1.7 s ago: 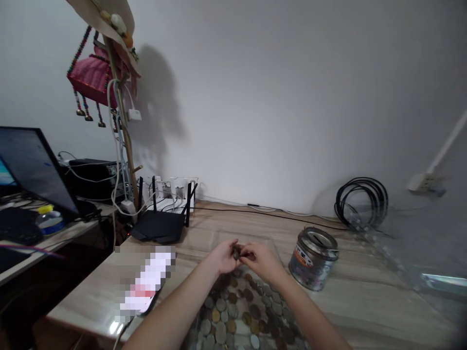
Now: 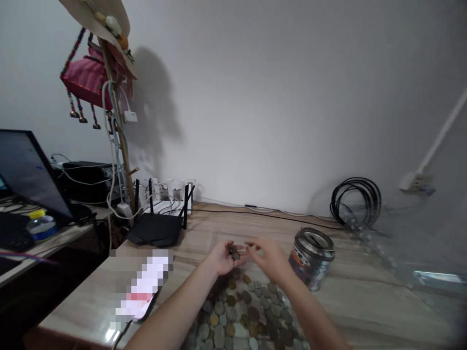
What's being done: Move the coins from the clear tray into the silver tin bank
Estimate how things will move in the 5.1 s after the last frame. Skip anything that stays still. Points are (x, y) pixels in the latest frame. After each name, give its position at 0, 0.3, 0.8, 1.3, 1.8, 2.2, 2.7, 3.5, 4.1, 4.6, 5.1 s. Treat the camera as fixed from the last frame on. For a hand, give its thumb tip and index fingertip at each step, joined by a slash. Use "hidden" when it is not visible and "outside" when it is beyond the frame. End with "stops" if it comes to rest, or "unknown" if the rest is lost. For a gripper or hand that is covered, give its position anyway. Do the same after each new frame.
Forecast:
coin: hidden (240, 258) (250, 251) (300, 229) (297, 229) (294, 230) (298, 229) (317, 237) hidden hidden hidden
coin: hidden hidden hidden hidden hidden hidden hidden hidden (259, 240) (317, 233) hidden
left hand: (234, 243)/(241, 245) (241, 244)/(244, 251) (243, 247)/(248, 258) (249, 249)/(245, 259) (248, 250)/(246, 258) (241, 251)/(245, 254) (239, 248)/(246, 251) (244, 256)/(248, 252) (243, 245)/(250, 254) (241, 253)/(247, 248) (247, 243)/(253, 253)
right hand: (255, 246)/(249, 243) (242, 265)/(239, 260) (251, 247)/(252, 251) (296, 229)/(294, 231) (291, 232)/(288, 229) (292, 231)/(289, 230) (293, 231)/(290, 229) (318, 236)/(318, 238) (264, 240)/(261, 241) (315, 232)/(316, 231) (247, 248)/(246, 252)

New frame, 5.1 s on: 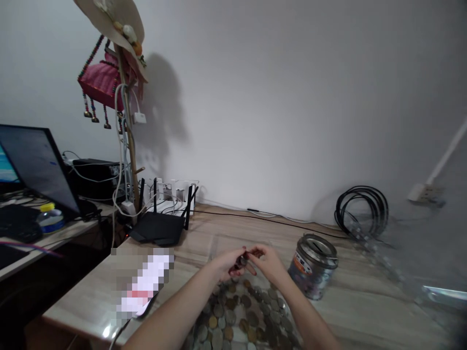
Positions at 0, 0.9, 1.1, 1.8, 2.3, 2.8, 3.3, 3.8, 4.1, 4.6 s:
handful of coins: (239, 262) (236, 259) (235, 260) (233, 253) (235, 255) (232, 253) hidden hidden hidden hidden
coin: hidden hidden hidden hidden hidden hidden (249, 254) (320, 243) hidden hidden
left hand: (248, 246)/(254, 256) (240, 246)/(248, 255) (240, 247)/(251, 257) (236, 242)/(248, 251) (240, 242)/(249, 253) (236, 240)/(248, 249) (239, 234)/(260, 251) (248, 248)/(253, 255) (232, 242)/(237, 242) (237, 293)/(237, 291)
right hand: (248, 251)/(247, 255) (242, 260)/(237, 260) (264, 246)/(262, 247) (301, 235)/(301, 231) (281, 238)/(278, 238) (304, 234)/(303, 230) (249, 255)/(245, 257) (321, 241)/(319, 243) (268, 243)/(264, 239) (257, 306)/(256, 300)

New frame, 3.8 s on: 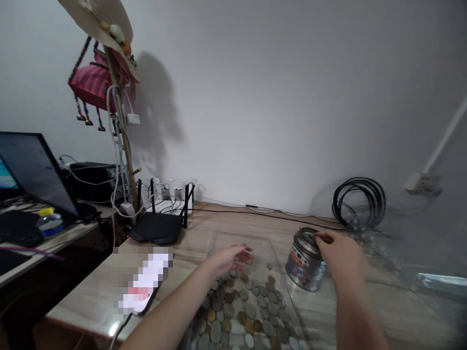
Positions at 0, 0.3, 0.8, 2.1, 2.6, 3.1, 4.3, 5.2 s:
handful of coins: hidden hidden hidden hidden (233, 297) (194, 296) (198, 287) (199, 287)
left hand: (245, 243)/(251, 250) (230, 238)/(235, 238) (236, 287)/(235, 285) (258, 348)/outside (229, 282)/(236, 282) (196, 274)/(194, 276) (202, 271)/(199, 265) (207, 284)/(210, 260)
right hand: (317, 235)/(316, 236) (265, 238)/(261, 234) (254, 299)/(254, 293) outside (240, 278)/(230, 271) (207, 333)/(209, 298) (220, 297)/(216, 292) (221, 346)/(212, 345)

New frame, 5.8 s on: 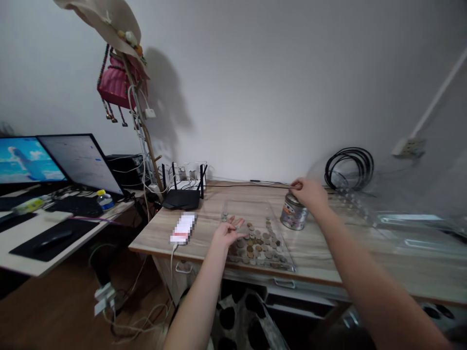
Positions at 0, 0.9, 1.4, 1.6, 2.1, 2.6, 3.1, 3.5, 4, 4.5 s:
handful of coins: hidden hidden hidden hidden hidden hidden hidden hidden (247, 236) (221, 237)
left hand: (235, 232)/(234, 216) (235, 216)/(250, 215) (244, 226)/(247, 225) (245, 241)/(240, 235) (247, 253)/(241, 244) (244, 248)/(241, 250) (246, 247)/(242, 253) (243, 245)/(242, 251) (244, 229)/(252, 231) (218, 233)/(220, 227)
right hand: (289, 191)/(287, 189) (248, 232)/(244, 233) (300, 189)/(303, 193) (295, 190)/(299, 193) (255, 256)/(252, 244) (270, 260)/(261, 260) (281, 259)/(271, 260) (277, 260)/(271, 260) (259, 244)/(254, 244) (248, 258)/(239, 249)

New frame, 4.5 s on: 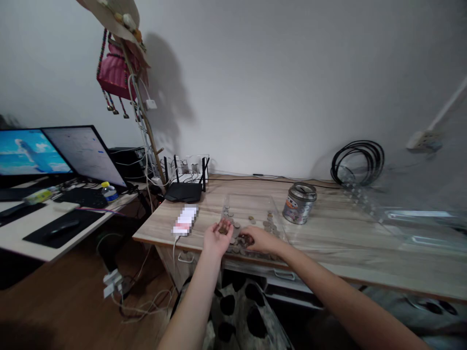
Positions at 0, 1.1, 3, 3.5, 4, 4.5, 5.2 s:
handful of coins: (223, 229) (230, 263) (243, 199) (242, 205) stops
left hand: (219, 225)/(222, 219) (229, 256)/(228, 251) (246, 197)/(248, 194) (247, 202)/(248, 199) (248, 202)/(247, 200) (245, 204)/(248, 201) (251, 201)/(248, 196)
right hand: (249, 250)/(240, 241) (225, 217)/(222, 212) (251, 189)/(249, 194) (312, 186)/(310, 188) (247, 200)/(245, 201) (308, 184)/(305, 185) (250, 201)/(246, 201)

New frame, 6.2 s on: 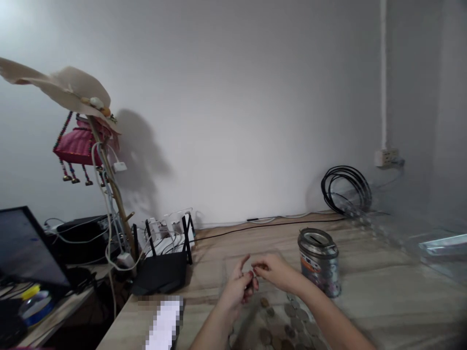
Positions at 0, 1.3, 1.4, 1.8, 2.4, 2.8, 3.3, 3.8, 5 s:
handful of coins: (248, 285) (246, 286) (245, 288) (243, 288) (245, 285) (246, 294) (245, 291) (237, 287) hidden
left hand: (256, 269)/(250, 257) (252, 271)/(247, 258) (254, 274)/(249, 259) (250, 278)/(251, 271) (232, 261)/(248, 266) (236, 262)/(251, 271) (233, 261)/(250, 268) (226, 260)/(241, 262) (243, 266)/(251, 265)

